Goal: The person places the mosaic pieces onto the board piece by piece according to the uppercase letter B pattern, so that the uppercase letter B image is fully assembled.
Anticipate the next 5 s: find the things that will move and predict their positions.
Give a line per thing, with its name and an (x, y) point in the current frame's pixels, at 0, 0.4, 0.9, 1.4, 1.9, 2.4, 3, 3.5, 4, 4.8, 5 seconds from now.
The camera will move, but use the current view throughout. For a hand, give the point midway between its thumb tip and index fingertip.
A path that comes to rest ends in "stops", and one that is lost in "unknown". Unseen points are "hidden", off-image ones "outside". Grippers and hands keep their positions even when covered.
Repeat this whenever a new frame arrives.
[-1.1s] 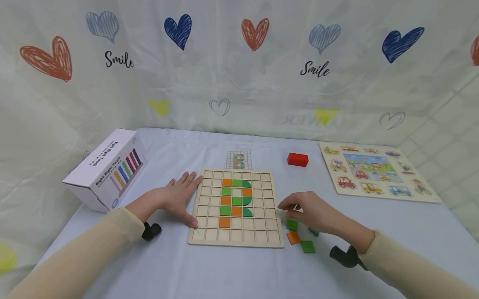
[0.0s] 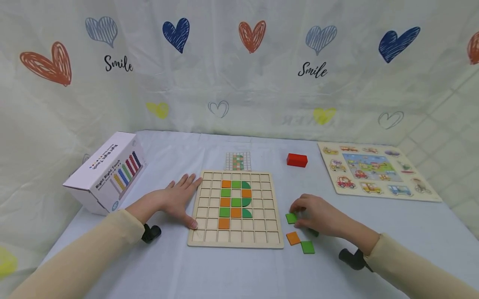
light green square tile: (291, 218) (290, 214) (264, 214) (237, 225) (225, 235) stops
right hand: (297, 222) (297, 218) (272, 217) (245, 229) (233, 240) (230, 241) (229, 240) (230, 241) (266, 223) (296, 240) (296, 235)

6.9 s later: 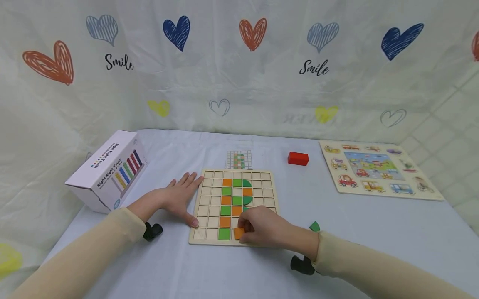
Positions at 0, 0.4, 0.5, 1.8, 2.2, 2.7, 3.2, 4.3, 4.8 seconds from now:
light green square tile: (308, 246) (308, 246) (308, 246) (308, 246) (308, 246) (308, 246) (308, 245) (290, 223) (267, 216)
right hand: (246, 238) (244, 239) (244, 240) (248, 233) (268, 220) (307, 223) (309, 250) (295, 227) (273, 219)

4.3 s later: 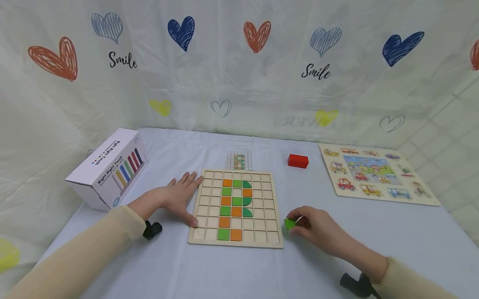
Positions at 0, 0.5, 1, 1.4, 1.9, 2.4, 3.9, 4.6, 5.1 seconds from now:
light green square tile: (290, 224) (266, 218) (251, 222) stops
dark green quarter-circle tile: (314, 229) (314, 229) (314, 229) (314, 229) (314, 229) (314, 229) (314, 229) (311, 228) (285, 222)
right hand: (295, 229) (273, 221) (258, 225) (254, 227) (253, 225) (253, 226) (313, 223) (314, 234) (290, 224)

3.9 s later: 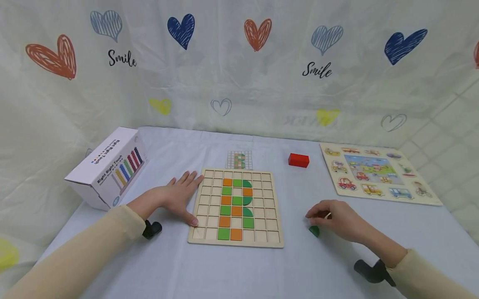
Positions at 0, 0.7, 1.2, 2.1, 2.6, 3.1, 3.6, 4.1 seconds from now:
dark green quarter-circle tile: (314, 231) (312, 229) (286, 222) (249, 234) stops
right hand: (314, 223) (314, 234) (291, 224) (257, 234) (254, 235) (255, 237) (255, 239) (262, 234)

